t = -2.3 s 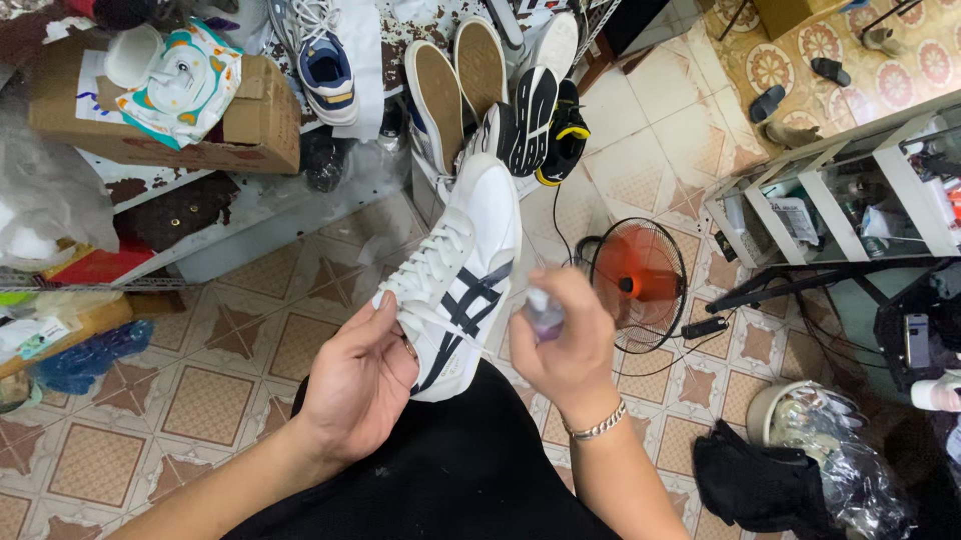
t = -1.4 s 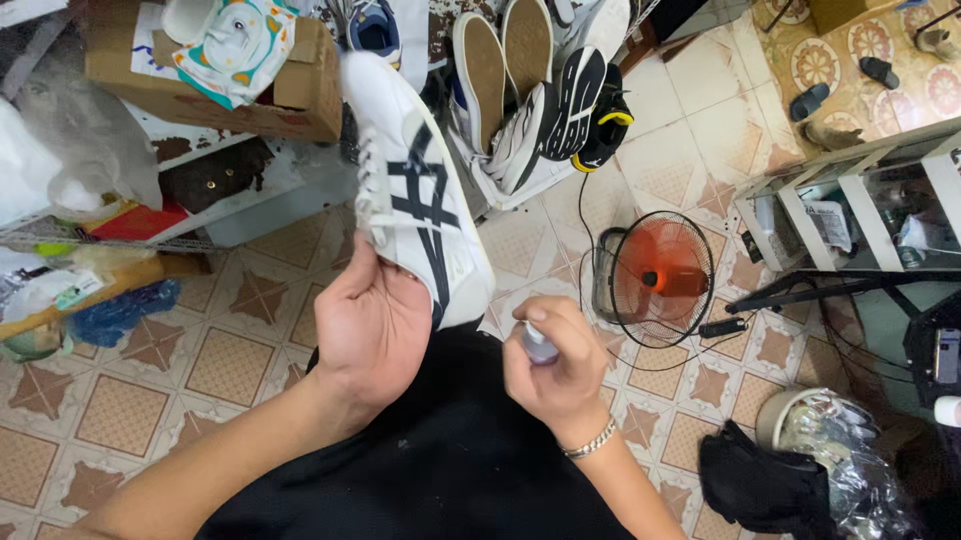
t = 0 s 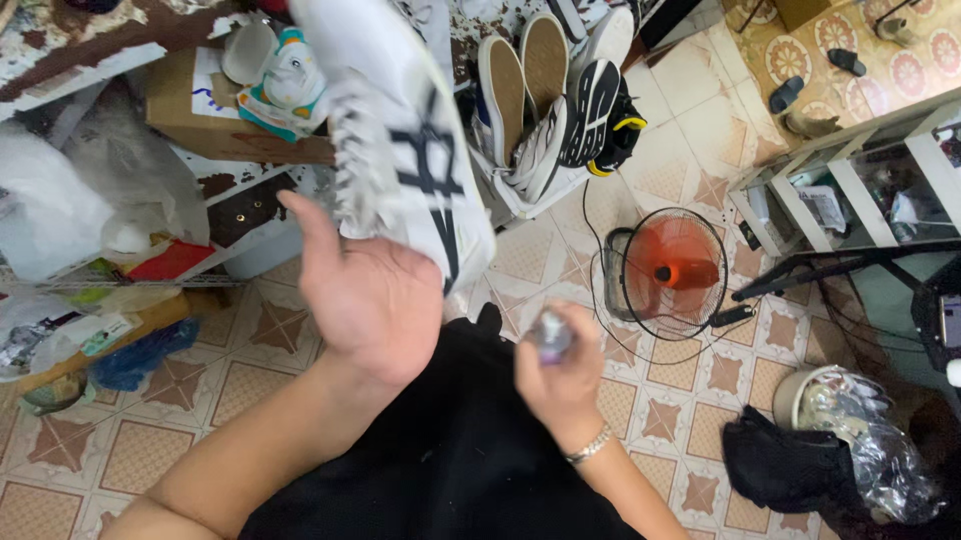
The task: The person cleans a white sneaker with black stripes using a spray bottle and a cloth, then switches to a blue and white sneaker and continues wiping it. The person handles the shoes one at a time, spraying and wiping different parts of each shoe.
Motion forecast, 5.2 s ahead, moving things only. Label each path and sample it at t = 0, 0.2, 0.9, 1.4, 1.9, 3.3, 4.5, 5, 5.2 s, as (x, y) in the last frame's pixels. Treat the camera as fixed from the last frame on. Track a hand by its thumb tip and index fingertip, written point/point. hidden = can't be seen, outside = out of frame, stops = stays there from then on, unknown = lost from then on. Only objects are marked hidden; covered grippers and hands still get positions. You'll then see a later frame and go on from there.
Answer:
white sneaker with black stripes: (402, 150) (479, 233) (498, 271) (520, 266) (524, 264) (568, 312) (499, 301) (379, 334) (326, 310)
small purple spray bottle: (551, 337) (607, 315) (593, 274) (622, 277) (626, 279) (635, 285) (549, 308) (471, 351) (472, 297)
left hand: (306, 199)/(386, 150) (465, 239)/(467, 225) (502, 342)/(475, 342) (534, 339)/(507, 337) (535, 338)/(508, 338) (572, 361)/(541, 342) (512, 329)/(504, 323) (374, 380)/(359, 357) (320, 345)/(317, 306)
right hand: (531, 332)/(559, 303) (578, 321)/(621, 276) (565, 281)/(579, 237) (590, 281)/(609, 244) (593, 284)/(612, 245) (612, 309)/(655, 202) (501, 345)/(539, 260) (456, 394)/(447, 305) (462, 326)/(455, 260)

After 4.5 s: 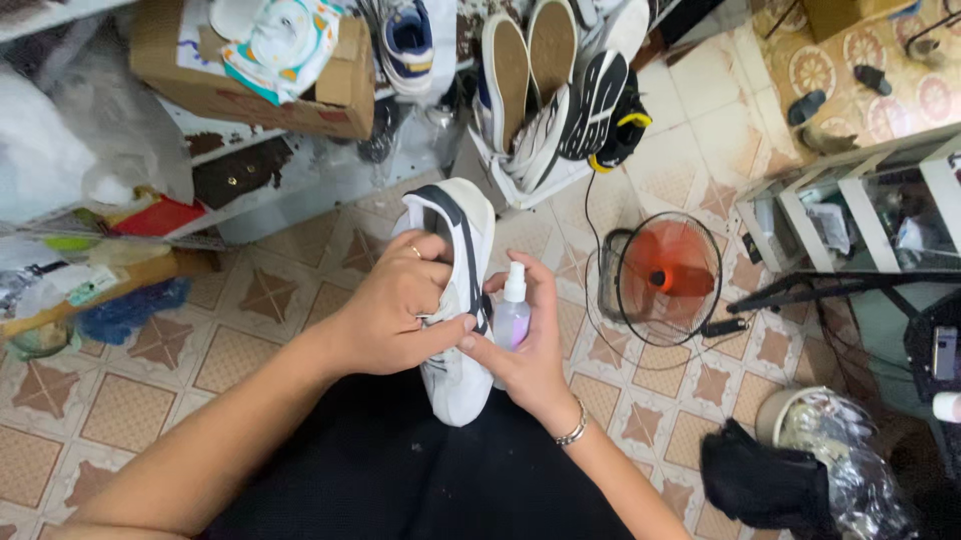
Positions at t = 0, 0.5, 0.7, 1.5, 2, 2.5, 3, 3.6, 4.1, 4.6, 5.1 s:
white sneaker with black stripes: (458, 300) (337, 317) (293, 284) (253, 227) (327, 253) (240, 307) (172, 303) (198, 162) (106, 282) (92, 248) (88, 254)
small purple spray bottle: (510, 312) (432, 344) (445, 286) outside outside outside stops
clear jar of white cream: hidden outside outside outside outside outside outside (57, 230) (140, 222) (84, 243) (62, 259)
left hand: (467, 331)/(461, 322) (327, 364)/(315, 339) (283, 320)/(285, 279) (265, 255)/(245, 249) (275, 265)/(257, 274) (212, 282)/(192, 295) (162, 293)/(178, 277) outside/(90, 203) outside/(64, 168) outside/(26, 193) outside/(28, 214)
right hand: (460, 342)/(511, 259) (413, 385)/(414, 294) (432, 314)/(432, 247) outside outside outside outside outside outside outside outside

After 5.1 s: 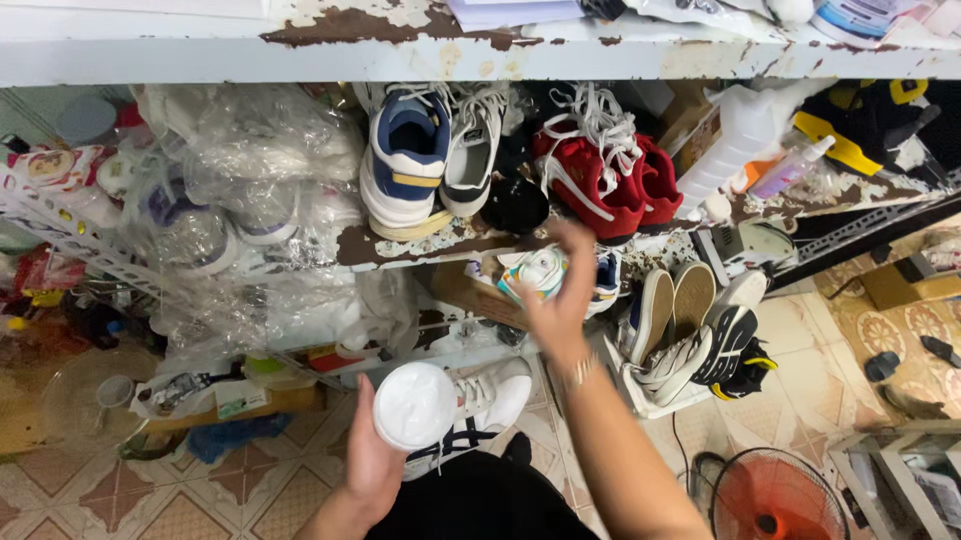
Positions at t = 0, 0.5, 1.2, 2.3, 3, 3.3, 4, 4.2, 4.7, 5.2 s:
white sneaker with black stripes: (471, 413) (450, 428) (394, 419) (480, 423) (540, 463) (564, 463) (626, 516) (634, 520) (636, 526) (640, 530)
clear jar of white cream: (414, 405) (465, 367) (527, 194) (523, 195) hidden hidden hidden hidden hidden hidden
left hand: (360, 380)/(426, 373) (394, 348)/(462, 338) (360, 438)/(360, 387) (475, 489)/(473, 464) outside/(536, 522) (536, 536)/(560, 526) (619, 515)/(577, 510) (627, 524)/(585, 523) (630, 534)/(591, 539) (637, 539)/outside
right hand: (503, 273)/(553, 220) (467, 416)/(487, 284) (513, 227)/(563, 150) (552, 400)/(570, 353) (621, 481)/(643, 403) (720, 489)/(714, 413) outside/(676, 535) outside outside/(684, 521) outside/(694, 535)

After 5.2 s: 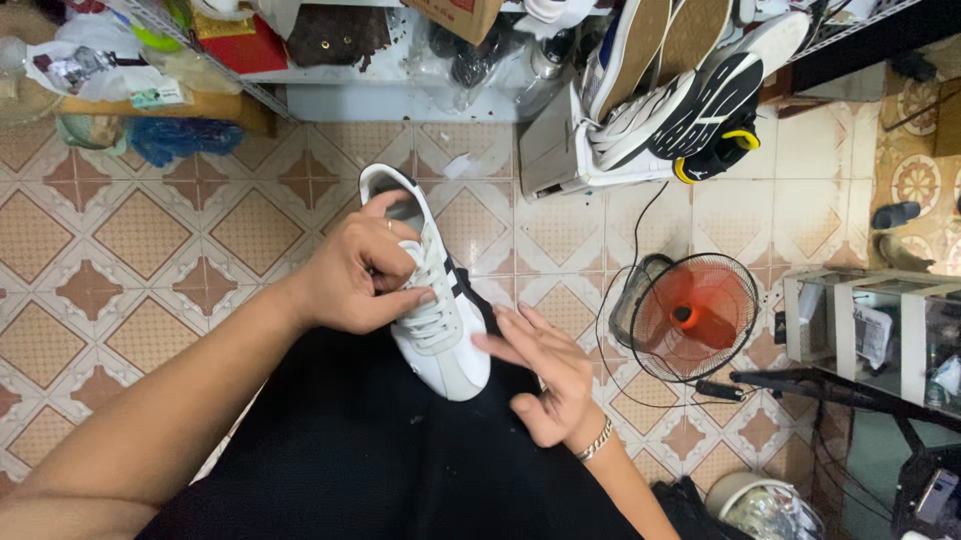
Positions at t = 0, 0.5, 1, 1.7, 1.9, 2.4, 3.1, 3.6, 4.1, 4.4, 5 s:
white sneaker with black stripes: (429, 288) (426, 285) (426, 286) (418, 289) (412, 286) (434, 255) (449, 280) (452, 276) (469, 285) (482, 283) (492, 294)
left hand: (424, 298)/(361, 287) (421, 286)/(359, 270) (421, 289)/(360, 268) (411, 289)/(351, 267) (405, 286)/(357, 271) (439, 258)/(401, 273) (459, 281)/(420, 299) (461, 285)/(423, 304) (470, 275)/(435, 289) (485, 278)/(445, 292) (485, 264)/(448, 273)
right hand: (508, 393)/(498, 311) (509, 376)/(481, 340) (521, 360)/(490, 323) (510, 357)/(482, 327) (531, 334)/(512, 306) (477, 328)/(485, 289) (524, 323)/(526, 290) (515, 328)/(530, 289) (530, 339)/(526, 312) (536, 340)/(533, 307) (562, 339)/(559, 306)

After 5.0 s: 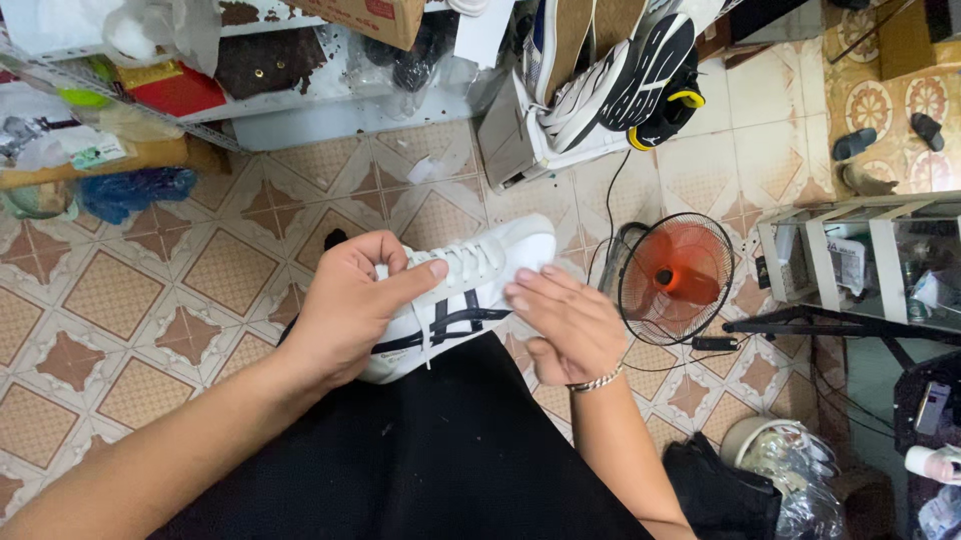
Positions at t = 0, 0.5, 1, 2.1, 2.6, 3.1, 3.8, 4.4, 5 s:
white sneaker with black stripes: (451, 297) (465, 305) (444, 283) (443, 282) (428, 289) (431, 280) (440, 279) (442, 278) (474, 273)
left hand: (439, 268)/(402, 283) (431, 263)/(422, 272) (402, 264)/(400, 268) (396, 261)/(407, 254) (366, 237)/(394, 253) (338, 213)/(402, 239) (323, 214)/(415, 226) (330, 205)/(424, 221) (475, 342)/(429, 308)
right hand: (526, 331)/(520, 298) (571, 303)/(568, 263) (447, 343)/(452, 295) (446, 340)/(431, 299) (450, 352)/(432, 318) (440, 372)/(419, 329) (444, 367)/(422, 333) (454, 358)/(436, 308) (551, 267)/(494, 259)

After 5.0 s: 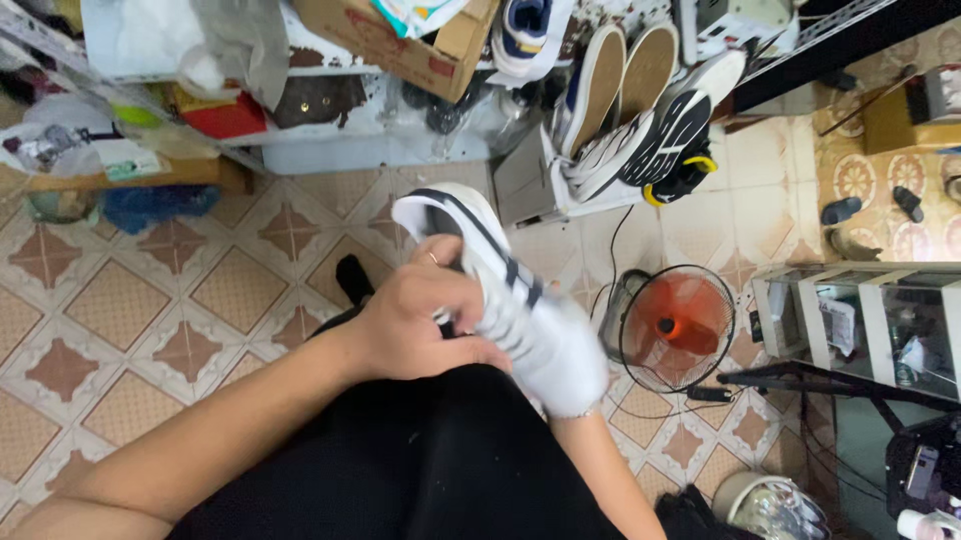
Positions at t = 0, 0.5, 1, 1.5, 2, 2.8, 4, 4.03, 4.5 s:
white sneaker with black stripes: (503, 297) (468, 285) (371, 257) (307, 218) (307, 152) (406, 104) (464, 224) (466, 226) (440, 224)
small white cloth pad: hidden hidden hidden outside outside outside (549, 159) (557, 153) (527, 165)
left hand: (501, 363)/(459, 328) (456, 305)/(459, 219) (364, 251)/(377, 231) (286, 201)/(322, 168) (300, 173)/(313, 147) (432, 166)/(409, 100) (479, 273)/(453, 242) (479, 273)/(454, 241) (477, 246)/(479, 233)
right hand: (566, 296)/(511, 284) (519, 287)/(484, 245) (390, 203)/(401, 166) (347, 185)/(366, 120) outside (635, 41)/(664, 24) (499, 235)/(503, 222) (500, 233)/(504, 219) (485, 237)/(490, 223)

